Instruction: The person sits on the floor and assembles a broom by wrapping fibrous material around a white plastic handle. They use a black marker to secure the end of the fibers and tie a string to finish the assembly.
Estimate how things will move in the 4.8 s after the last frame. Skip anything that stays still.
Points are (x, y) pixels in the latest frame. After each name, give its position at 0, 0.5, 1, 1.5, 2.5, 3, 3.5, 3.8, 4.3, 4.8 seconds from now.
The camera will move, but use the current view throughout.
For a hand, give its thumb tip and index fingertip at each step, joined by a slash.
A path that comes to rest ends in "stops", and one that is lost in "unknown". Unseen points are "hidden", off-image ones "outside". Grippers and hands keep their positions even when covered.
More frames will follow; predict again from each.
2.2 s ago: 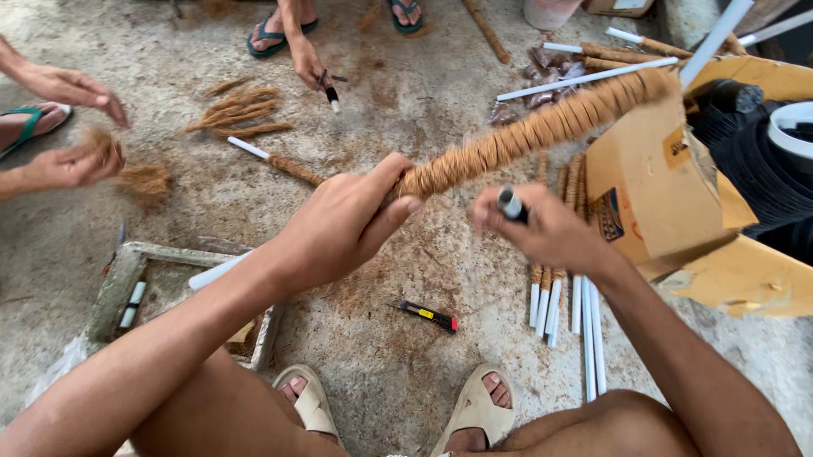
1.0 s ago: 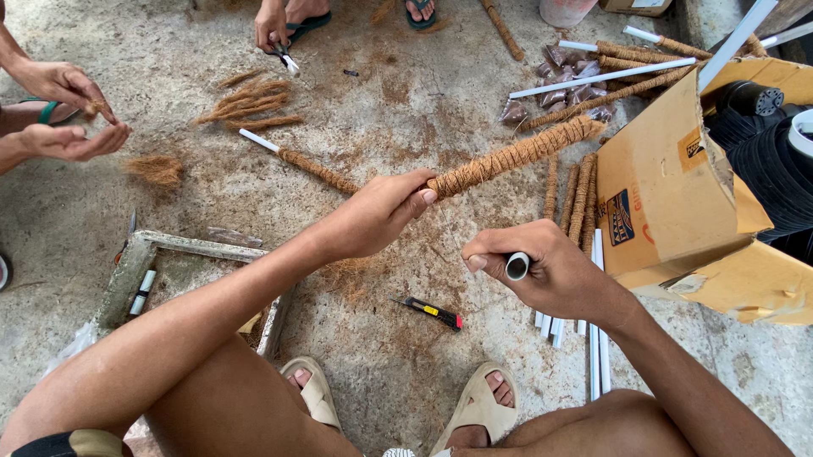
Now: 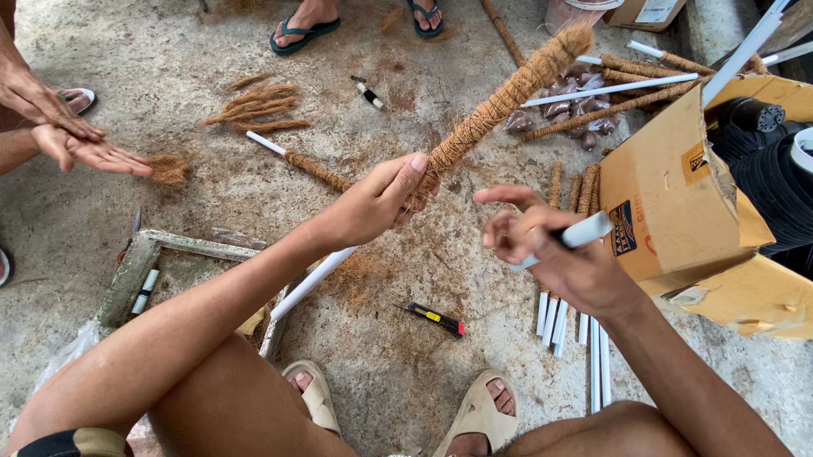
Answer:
white pipe wrapped in coconut fiber: (419, 180) (431, 284) (391, 274) (390, 231) (403, 211) (364, 196) (370, 196) (377, 195) (403, 190) (401, 172)
short tube spool of black thread: (563, 240) (525, 265) (551, 262) (500, 278) (520, 265) (524, 287) (476, 288) stops
left hand: (424, 161)/(432, 194) (462, 259)/(459, 286) (459, 283)/(421, 301) (450, 210)/(423, 231) (431, 181)/(396, 232) (418, 164)/(391, 206) (434, 169)/(405, 202) (427, 167)/(412, 193) (435, 190)/(410, 184) (417, 161)/(409, 169)
right hand: (528, 246)/(525, 269) (482, 259)/(481, 251) (509, 260)/(518, 250) (457, 279)/(469, 282) (475, 274)/(474, 273) (501, 306)/(515, 307) (438, 225)/(447, 212) (423, 196)/(430, 188) (445, 198)/(444, 202) (456, 202)/(455, 207)

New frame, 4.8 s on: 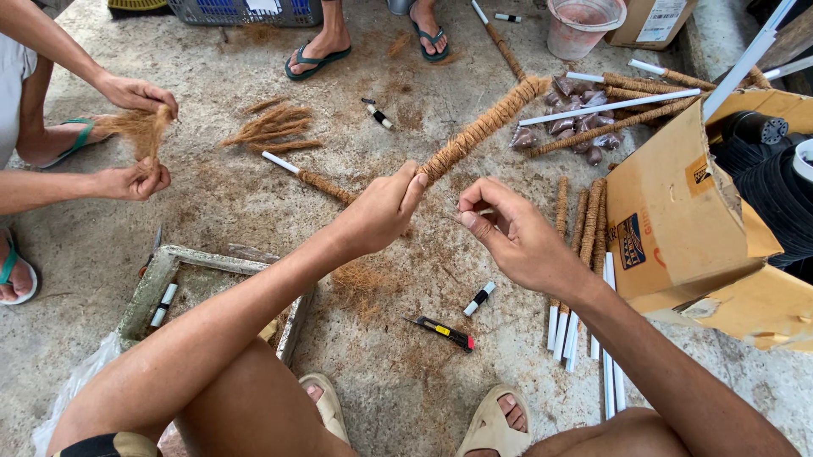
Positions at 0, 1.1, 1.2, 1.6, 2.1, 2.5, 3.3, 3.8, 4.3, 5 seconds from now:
white pipe wrapped in coconut fiber: (409, 188) (405, 179) (407, 174) (412, 180) (431, 225) (435, 262) (422, 265) (425, 244) (418, 245) (419, 243)
left hand: (425, 177)/(417, 184) (423, 159)/(431, 144) (429, 185)/(418, 146) (422, 160)/(415, 167) (431, 194)/(445, 229) (444, 238)/(455, 263) (470, 263)/(472, 244) (457, 236)/(457, 228) stops
right hand: (462, 215)/(462, 220) (468, 221)/(457, 226) (467, 219)/(457, 226) (451, 238)/(444, 245) (465, 238)/(457, 245) (465, 256)/(456, 250) (464, 252)/(470, 249) (461, 232)/(467, 230) (464, 229)/(470, 228) (463, 228)/(462, 226)

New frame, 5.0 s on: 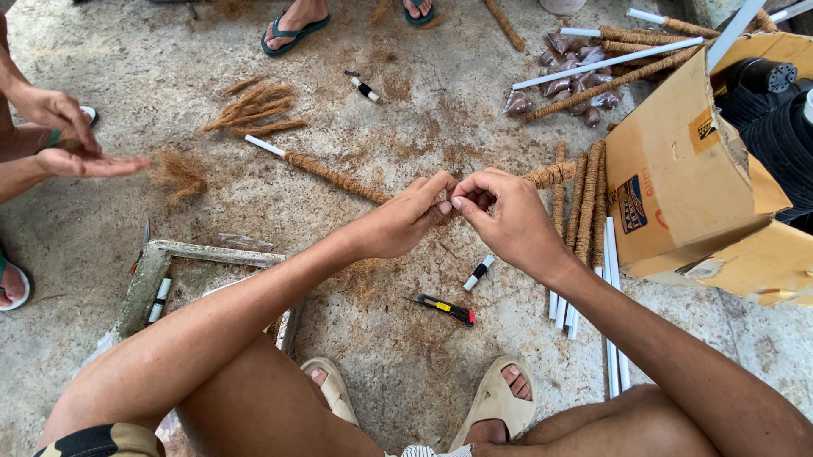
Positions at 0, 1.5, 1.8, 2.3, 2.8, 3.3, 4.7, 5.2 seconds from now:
white pipe wrapped in coconut fiber: (413, 221) (419, 214) (419, 208) (418, 209) (414, 208) (416, 206) (417, 199) (418, 193)
left hand: (452, 208)/(453, 201) (441, 192)/(437, 202) (438, 190)/(437, 202) (432, 202)/(437, 199) (433, 200)/(437, 196) (428, 198)/(429, 202) (429, 188)/(430, 195) (430, 184)/(429, 192)
right hand: (457, 203)/(457, 201) (440, 211)/(443, 205) (439, 206)/(441, 202) (437, 204)/(439, 198) (431, 200)/(433, 195) (430, 198)/(433, 193) (429, 196)/(435, 185) (430, 196)/(439, 179)

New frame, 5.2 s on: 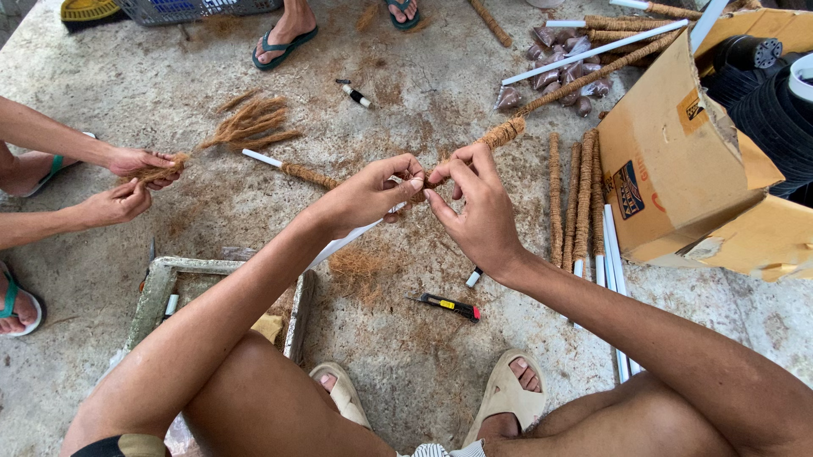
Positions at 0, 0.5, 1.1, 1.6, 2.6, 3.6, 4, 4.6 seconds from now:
right hand: (424, 194)/(431, 177) (425, 189)/(427, 180) stops

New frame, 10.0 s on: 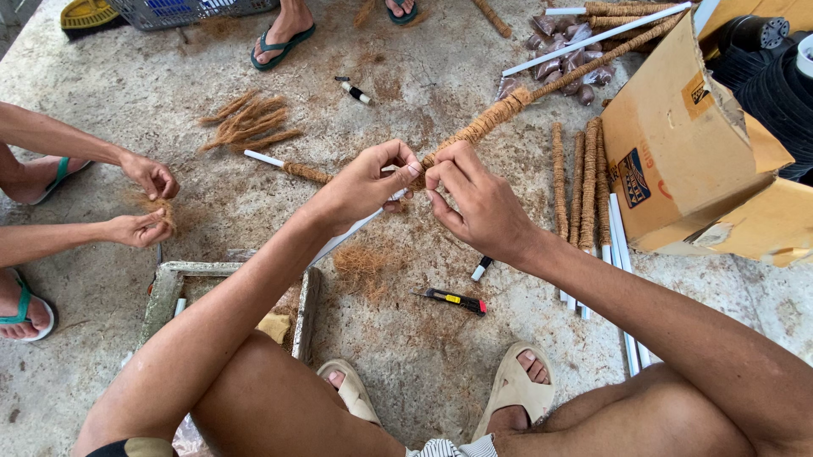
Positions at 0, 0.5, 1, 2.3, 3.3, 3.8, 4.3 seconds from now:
white pipe wrapped in coconut fiber: (414, 180) (415, 180) (413, 178) (412, 169) (395, 155) (399, 212) (423, 238)
left hand: (419, 169)/(417, 175) (419, 169)/(415, 177) (418, 164)/(416, 173) (425, 186)/(416, 169) (417, 168)/(420, 123) (443, 231)/(440, 210) (443, 268)/(438, 246)
right hand: (432, 192)/(436, 182) (427, 187)/(434, 173) (438, 188)/(441, 181) (458, 179)/(456, 181) (454, 233)/(450, 235) (481, 196)/(475, 207) (462, 209)/(458, 207)

